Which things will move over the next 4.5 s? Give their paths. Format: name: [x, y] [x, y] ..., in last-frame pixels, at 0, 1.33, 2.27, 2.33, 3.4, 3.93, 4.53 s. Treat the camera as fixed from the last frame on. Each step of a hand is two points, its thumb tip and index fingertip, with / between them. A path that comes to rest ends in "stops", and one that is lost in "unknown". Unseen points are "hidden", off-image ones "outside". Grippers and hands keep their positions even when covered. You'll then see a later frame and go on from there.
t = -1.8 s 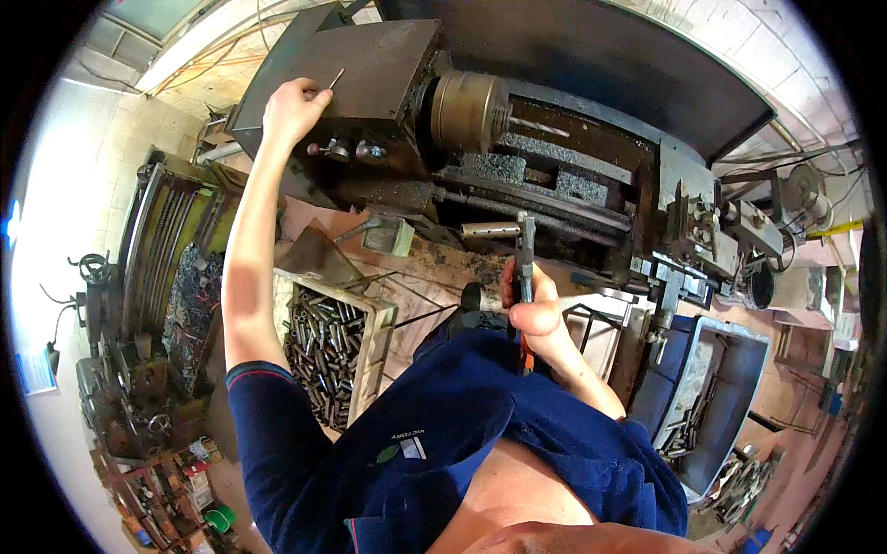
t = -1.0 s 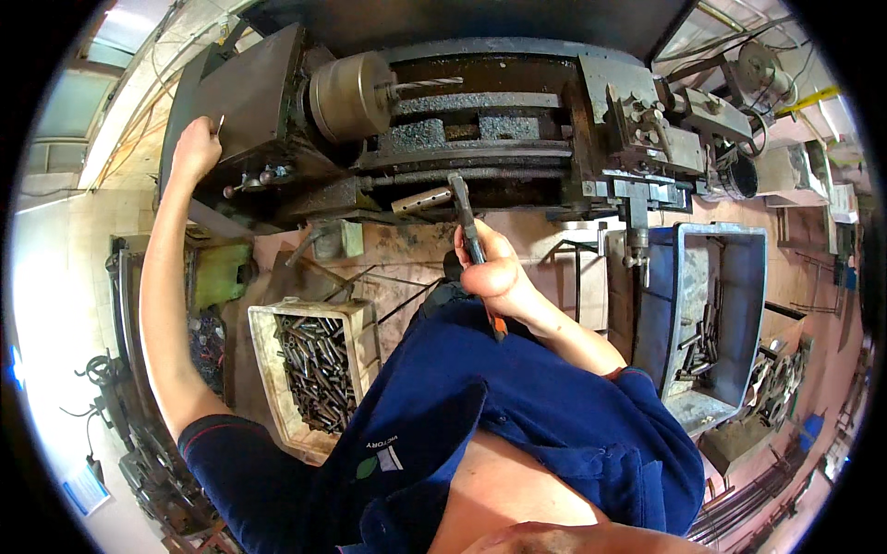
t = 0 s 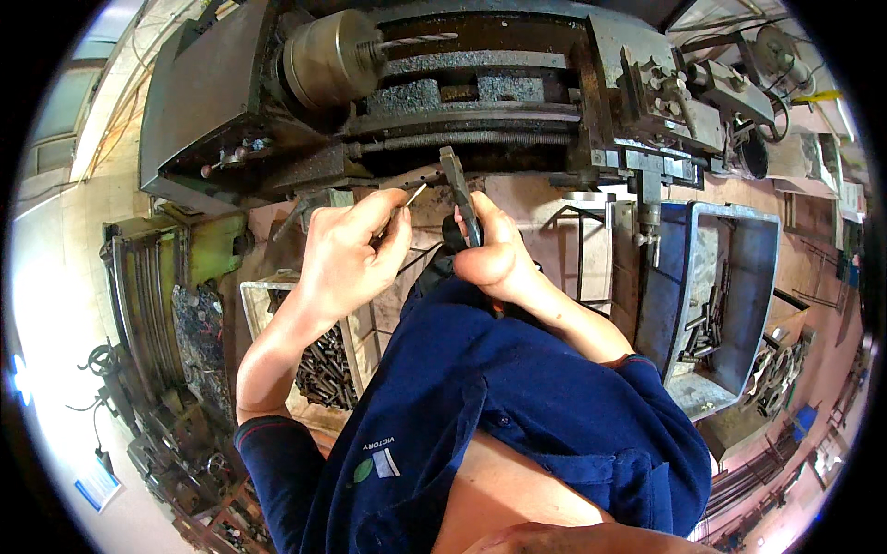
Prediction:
pliers with orange handles: [467, 217] [471, 214] [482, 205] [487, 203] [680, 304] [619, 257] [546, 242]
thin metal rod: [407, 202] hidden [442, 201] [436, 212] [192, 91] [206, 89] [206, 89]
perforated metal tube: [423, 179] hidden [449, 181] [453, 179] hidden hidden hidden
left hand: [403, 215]/[402, 201] [432, 201]/[429, 192] [431, 195]/[429, 196] [421, 201]/[420, 203] [195, 90]/[194, 94] [189, 175]/[178, 171] [306, 314]/[299, 305]
right hand: [463, 254]/[465, 219] [464, 258]/[475, 219] [480, 245]/[493, 214] [487, 246]/[499, 215] [707, 325]/[692, 273] [652, 270]/[612, 215] [561, 231]/[534, 214]

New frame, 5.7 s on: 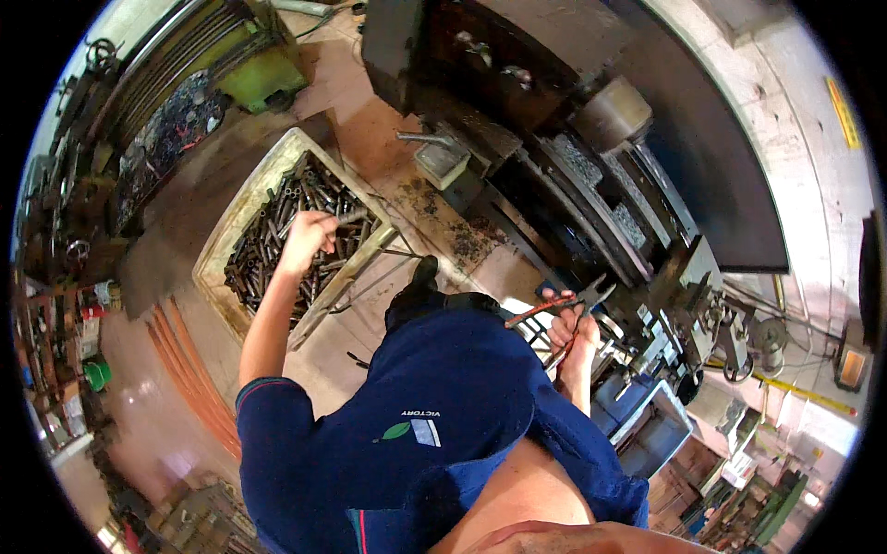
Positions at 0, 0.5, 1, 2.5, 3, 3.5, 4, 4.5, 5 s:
pliers with orange handles: [568, 316] [557, 305] [564, 307] [650, 240] [631, 205] [621, 196] [631, 210] [623, 200] [621, 194]
perforated metal tube: [346, 219] [552, 241] [568, 260] [664, 202] [642, 166] [631, 157] [645, 171] [635, 160] [633, 155]
left hand: [339, 225]/[340, 234] [532, 237]/[530, 238] [561, 255]/[557, 257] [622, 293]/[628, 276] [602, 261]/[602, 248] [595, 261]/[598, 247] [596, 261]/[598, 249] [594, 261]/[596, 251] [591, 252]/[592, 246]
right hand: [582, 315]/[568, 294] [550, 330]/[541, 297] [549, 326]/[551, 310] [640, 239]/[644, 228] [620, 205]/[622, 198] [613, 201]/[617, 193] [619, 208]/[622, 205] [612, 202]/[615, 200] [608, 196]/[612, 197]

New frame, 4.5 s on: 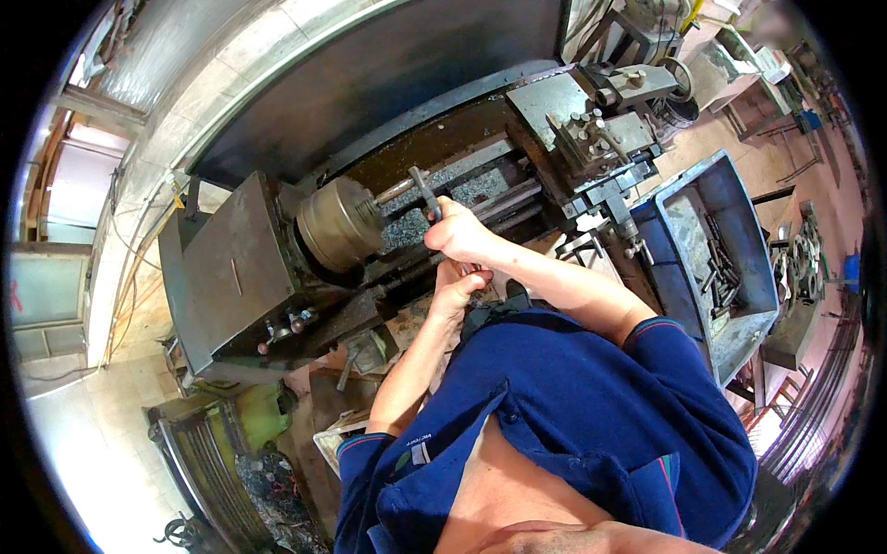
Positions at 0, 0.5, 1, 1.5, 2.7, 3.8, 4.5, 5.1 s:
pliers with orange handles: [437, 216] [430, 215] [444, 212] [449, 210] [537, 227] [677, 270] [550, 311] [537, 323]
perforated metal tube: [396, 190] [390, 190] [400, 186] [406, 181] [525, 179] hidden hidden hidden
left hand: [490, 275]/[483, 261] [481, 273]/[478, 258] [489, 271]/[486, 254] [495, 270]/[484, 253] [540, 293]/[520, 242] [508, 337]/[492, 323] [360, 415]/[370, 418] [368, 449]/[371, 442]
right hand: [435, 234]/[437, 221] [429, 234]/[433, 223] [439, 229]/[440, 221] [439, 226]/[444, 219] [521, 248]/[515, 224] [694, 256]/[669, 243] [555, 294]/[533, 301] [541, 313]/[523, 311]

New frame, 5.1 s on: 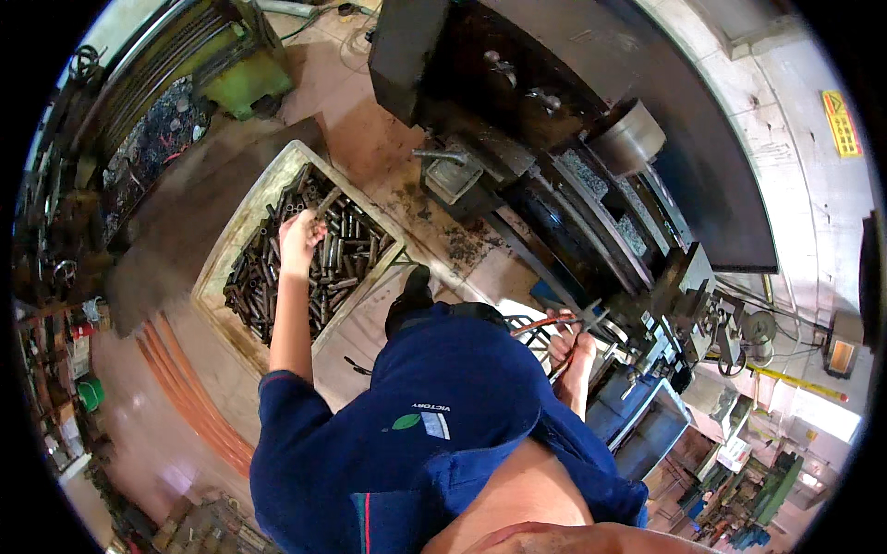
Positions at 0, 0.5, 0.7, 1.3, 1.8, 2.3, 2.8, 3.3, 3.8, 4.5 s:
pliers with orange handles: [565, 331] [544, 307] [548, 312] [551, 311] [614, 293] [646, 257] [647, 238] [639, 228] [631, 217] [634, 217]
perforated metal tube: [327, 202] [538, 242] [546, 263] [561, 267] [634, 258] [660, 222] [657, 201] [648, 191] [640, 177] [641, 178]
left hand: [313, 209]/[320, 210] [509, 243]/[516, 236] [527, 261]/[533, 255] [552, 255]/[554, 254] [548, 324]/[562, 302] [616, 306]/[625, 286] [625, 294]/[625, 274] [616, 282]/[616, 268] stops
right hand: [582, 331]/[568, 314] [535, 324]/[526, 308] [537, 330]/[534, 312] [538, 322]/[541, 310] [599, 290]/[602, 286] [635, 257]/[639, 248] [636, 238]/[637, 234] [627, 229]/[628, 226] [621, 220]/[622, 220] [622, 220]/[624, 220]

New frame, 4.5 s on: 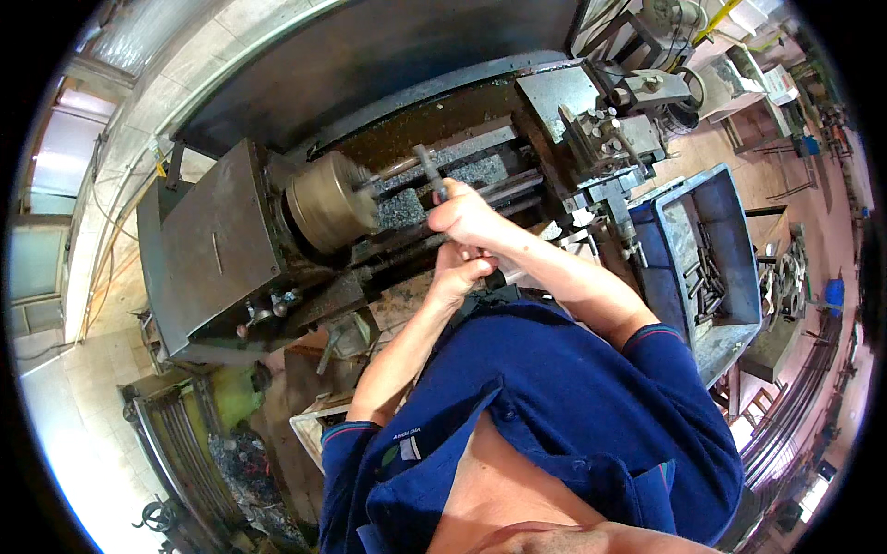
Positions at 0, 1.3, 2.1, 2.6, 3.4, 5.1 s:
pliers with orange handles: [441, 195] [427, 193] [450, 187] [487, 185] [646, 301] [531, 322]
perforated metal tube: [398, 168] [393, 162] [409, 157] [453, 145] hidden hidden
left hand: [495, 264]/[486, 241] [473, 254]/[469, 242] [493, 250]/[485, 239] [517, 260]/[506, 234] [557, 323]/[548, 292] [329, 437]/[324, 437]
right hand: [438, 215]/[442, 204] [420, 207]/[427, 213] [438, 203]/[448, 206] [475, 199]/[481, 197] [660, 289]/[653, 277] [535, 308]/[512, 305]

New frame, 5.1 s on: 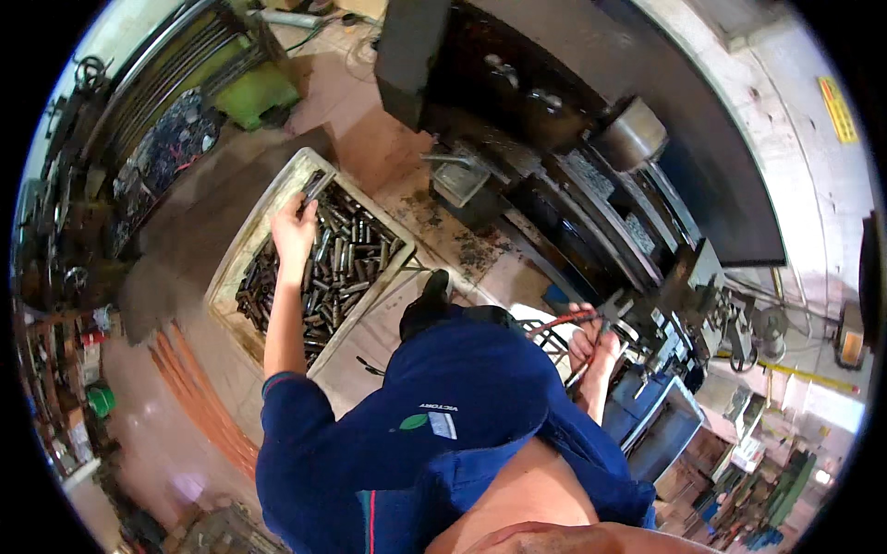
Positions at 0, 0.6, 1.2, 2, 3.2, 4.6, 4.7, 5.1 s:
pliers with orange handles: [585, 330] [563, 307] [568, 312] [614, 292] [650, 232] [638, 214] [644, 224] [638, 217]
perforated metal tube: [310, 187] [572, 256] [576, 273] [631, 253] [661, 195] [646, 177] [652, 187] [646, 180]
left hand: [316, 202]/[309, 197] [549, 264]/[557, 249] [564, 279]/[573, 266] [551, 329]/[568, 300] [631, 285]/[631, 270] [628, 271]/[626, 257] [627, 276]/[627, 259] [619, 273]/[622, 260]
right hand: [602, 325]/[587, 307] [557, 327]/[548, 311] [552, 330]/[553, 318] [593, 289]/[604, 286] [639, 232]/[642, 227] [626, 218]/[628, 215] [630, 222]/[632, 220] [624, 217]/[627, 216]

